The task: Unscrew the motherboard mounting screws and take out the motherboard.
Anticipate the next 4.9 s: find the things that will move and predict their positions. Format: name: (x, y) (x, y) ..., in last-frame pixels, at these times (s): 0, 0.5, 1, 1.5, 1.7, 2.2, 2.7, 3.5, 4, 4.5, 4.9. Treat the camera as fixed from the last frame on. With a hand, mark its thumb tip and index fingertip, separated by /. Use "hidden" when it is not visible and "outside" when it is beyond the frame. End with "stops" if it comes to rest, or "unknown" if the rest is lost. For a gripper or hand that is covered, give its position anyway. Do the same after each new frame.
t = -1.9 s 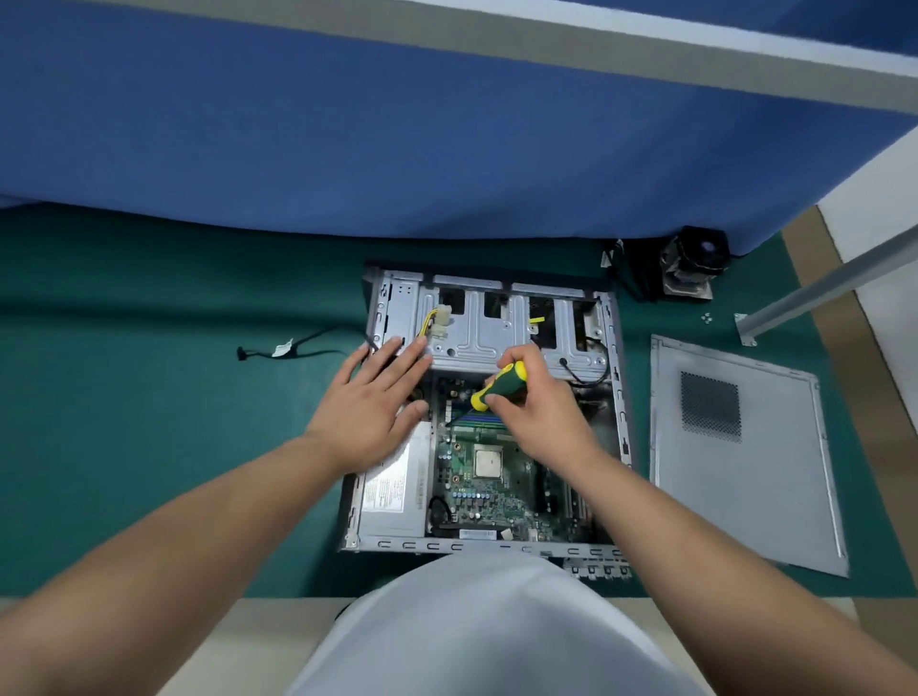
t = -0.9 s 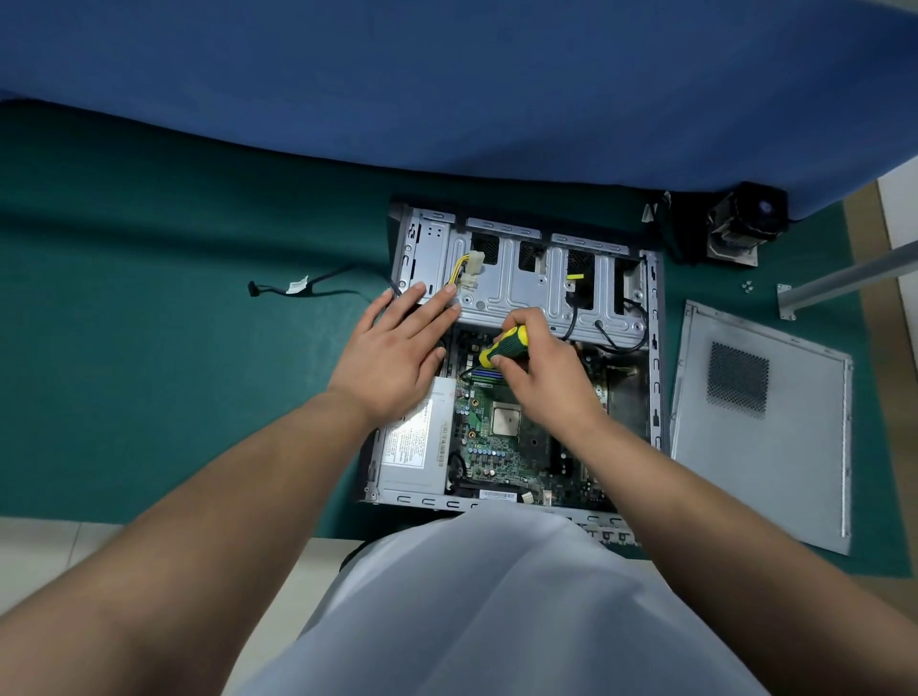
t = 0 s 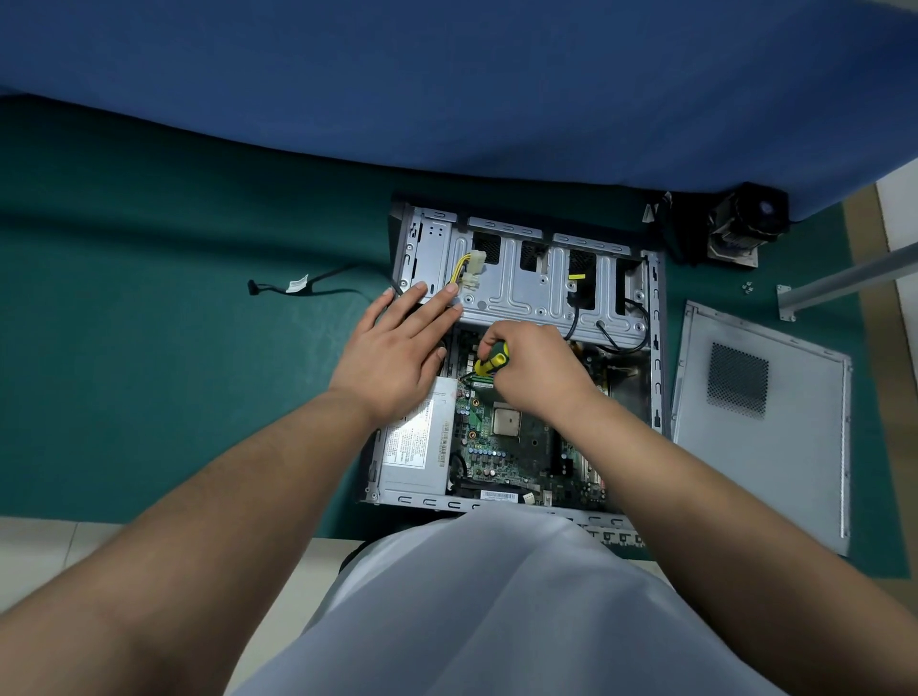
right hand: (514, 373)/(482, 360) (477, 348)/(490, 328) (480, 341)/(504, 328) (481, 356)/(491, 332) (487, 357)/(489, 337) (477, 349)/(488, 328) (471, 348)/(481, 333) (480, 357)/(490, 323) (482, 358)/(479, 332) (478, 350)/(491, 325) (486, 355)/(480, 327)

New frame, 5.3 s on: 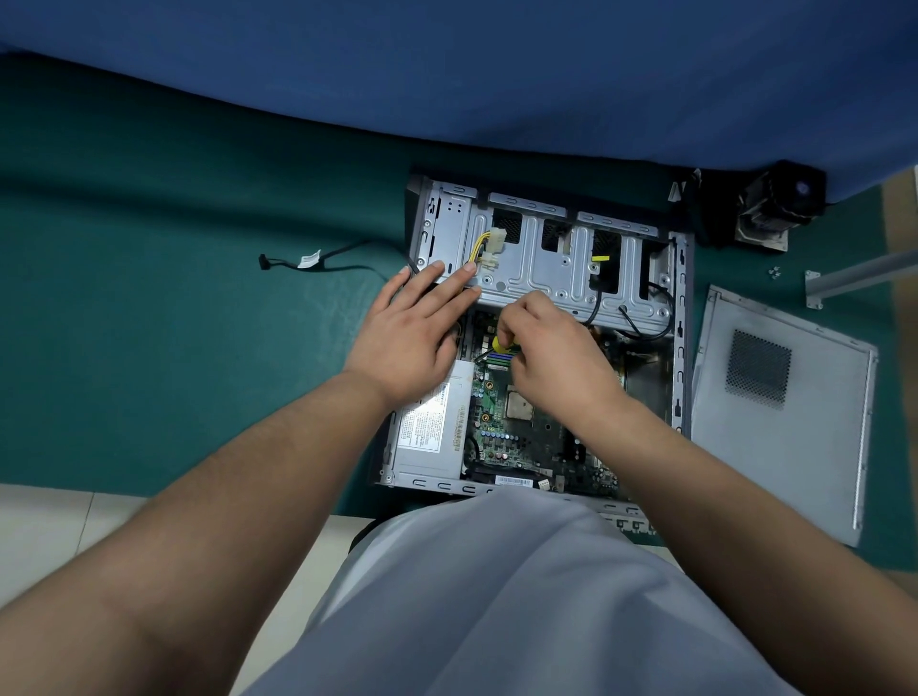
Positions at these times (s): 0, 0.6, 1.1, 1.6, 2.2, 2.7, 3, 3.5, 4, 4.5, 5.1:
green and yellow screwdriver: (501, 342) (509, 343) (610, 349) (699, 367) (819, 340) (784, 319) (784, 313) (807, 299) (740, 253) (697, 259) (789, 260)
small silver screw: hidden hidden (519, 349) (564, 332) (635, 333) (705, 313) (713, 303) hidden hidden hidden (693, 266)
left hand: (446, 330)/(469, 282) (447, 331)/(471, 283) (465, 338)/(489, 300) (570, 328)/(582, 328) (648, 325)/(638, 322) (751, 305)/(732, 318) (752, 293)/(750, 311) (710, 235)/(702, 212) (690, 240)/(663, 225) (687, 238)/(661, 225) (709, 237)/(699, 213)
right hand: (523, 357)/(507, 341) (535, 352)/(522, 342) (644, 357)/(648, 344) (741, 379)/(757, 367) (875, 309)/(838, 315) (745, 319)/(757, 308) (753, 306)/(762, 311) (785, 299)/(780, 302) (734, 265)/(734, 270) (702, 275)/(698, 270) (774, 226)/(786, 230)

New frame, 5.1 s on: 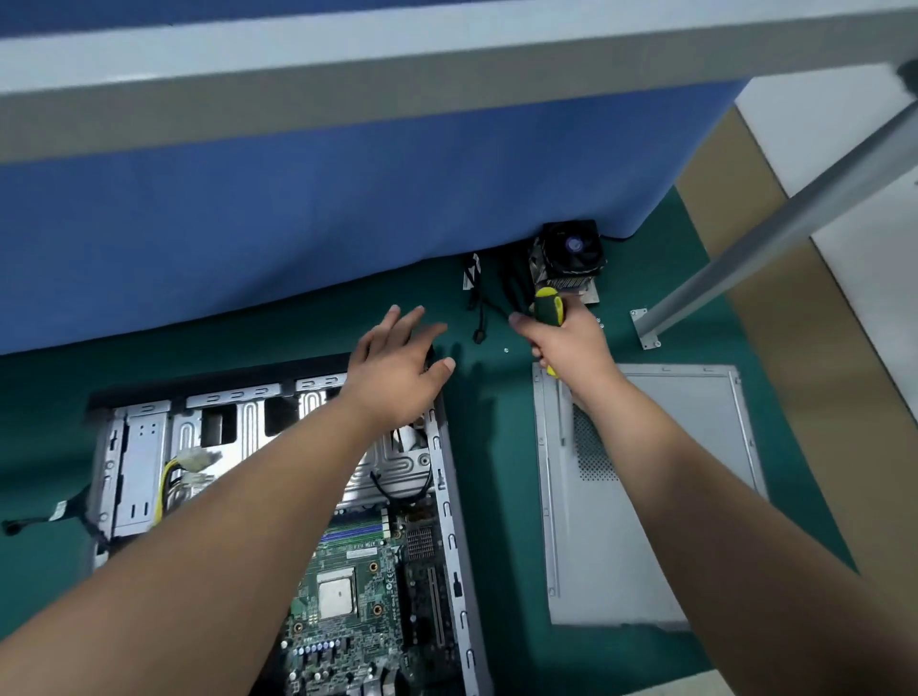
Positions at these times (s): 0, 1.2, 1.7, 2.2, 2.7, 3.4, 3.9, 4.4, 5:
green and yellow screwdriver: (551, 344) (392, 544) (396, 540) (395, 540) (370, 561) (369, 561) (377, 558) stops
left hand: (448, 356)/(443, 325) (225, 585)/(229, 512) (222, 586)/(230, 512) stops
right hand: (520, 316)/(537, 314) (386, 546)/(407, 506) (391, 545)/(407, 509) (391, 545)/(404, 510) (365, 541)/(392, 519) (358, 548)/(384, 521) (386, 565)/(379, 524) stops

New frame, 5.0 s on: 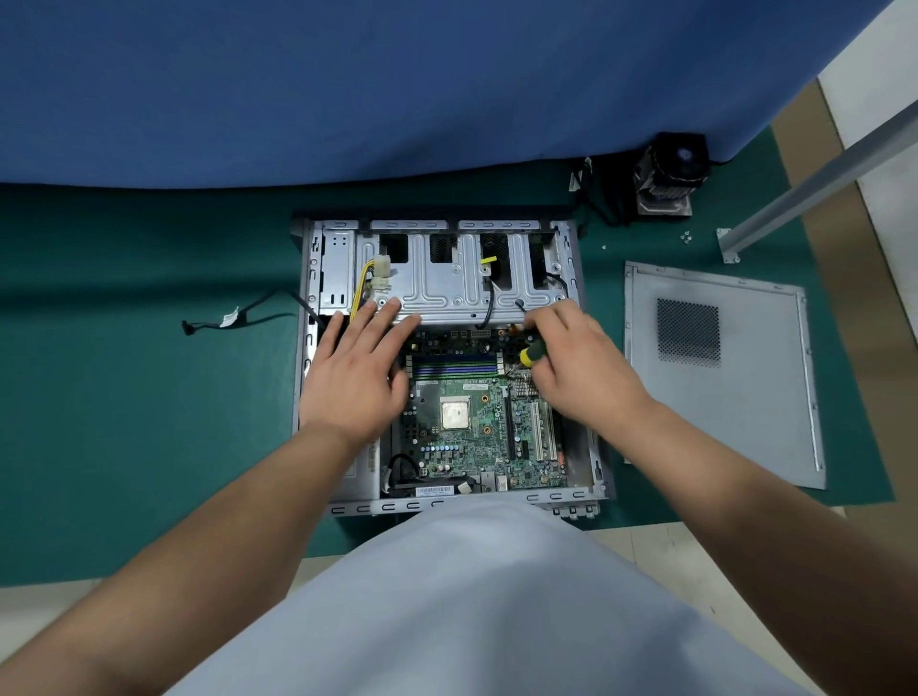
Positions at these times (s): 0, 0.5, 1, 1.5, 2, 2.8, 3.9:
green and yellow screwdriver: (529, 354) (539, 359) (552, 359) (593, 358) (601, 346) (690, 289) (623, 230)
small silver screw: hidden hidden (509, 374) (501, 362) (507, 358) (645, 287) hidden
left hand: (398, 365)/(408, 311) (398, 366)/(408, 312) (401, 366)/(409, 312) (473, 376)/(483, 379) (501, 361)/(509, 355) (648, 283)/(664, 291) (577, 231)/(560, 210)
right hand: (541, 357)/(532, 326) (558, 367)/(549, 359) (571, 362)/(565, 350) (636, 349)/(641, 341) (649, 333)/(658, 312) (650, 295)/(662, 287) (620, 243)/(625, 246)

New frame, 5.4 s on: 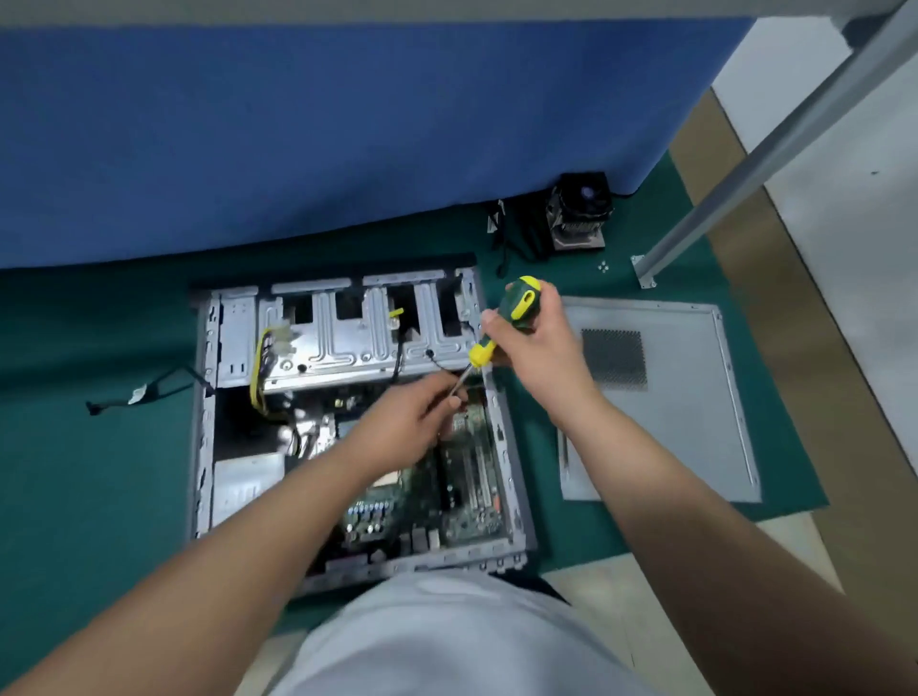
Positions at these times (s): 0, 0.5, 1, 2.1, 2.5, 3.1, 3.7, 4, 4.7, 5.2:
green and yellow screwdriver: (488, 344) (420, 452) (382, 480) (348, 517) (345, 518) (329, 531) (306, 549) (299, 551) (309, 539) (308, 539)
black power cable: hidden (319, 555) (292, 563) (294, 521) (293, 520) (292, 516) (281, 527) stops
left hand: (454, 402)/(462, 401) (337, 543)/(328, 539) (304, 560)/(300, 556) (299, 450)/(292, 447) (299, 450)/(293, 446) (300, 449)/(291, 446) (286, 459)/(289, 435) (260, 501)/(259, 455) stops
right hand: (485, 317)/(504, 305) (422, 427)/(443, 393) (378, 461)/(405, 425) (345, 521)/(345, 489) (348, 525)/(347, 495) (329, 547)/(312, 525) (301, 554)/(319, 517) (291, 546)/(321, 511) (300, 528)/(322, 483) (301, 534)/(318, 491)

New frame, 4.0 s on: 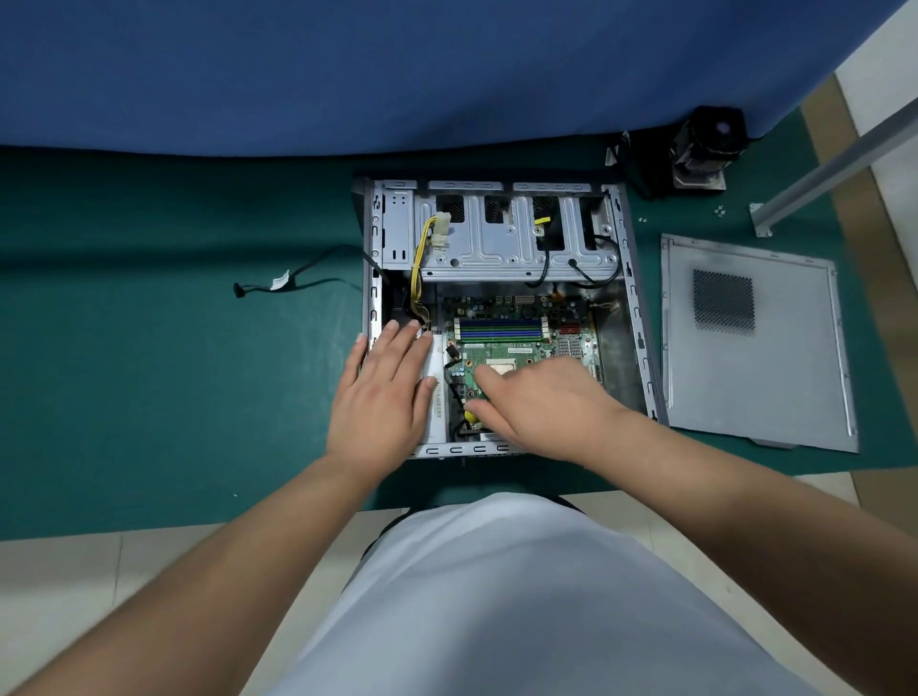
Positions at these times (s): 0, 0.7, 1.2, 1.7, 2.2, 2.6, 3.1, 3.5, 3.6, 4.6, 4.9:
green and yellow screwdriver: (472, 415) (478, 407) (477, 407) (479, 408) (483, 405) (478, 400) (480, 394) (477, 401) (475, 395) (498, 391) (506, 389)
right hand: (470, 406)/(487, 385) (476, 393)/(486, 362) (473, 401)/(484, 368) (486, 415)/(474, 379) (478, 390)/(491, 366) (479, 386)/(490, 362) (479, 387)/(486, 359) (481, 397)/(467, 364) (479, 393)/(471, 355) (517, 389)/(506, 372) (530, 381)/(521, 366)

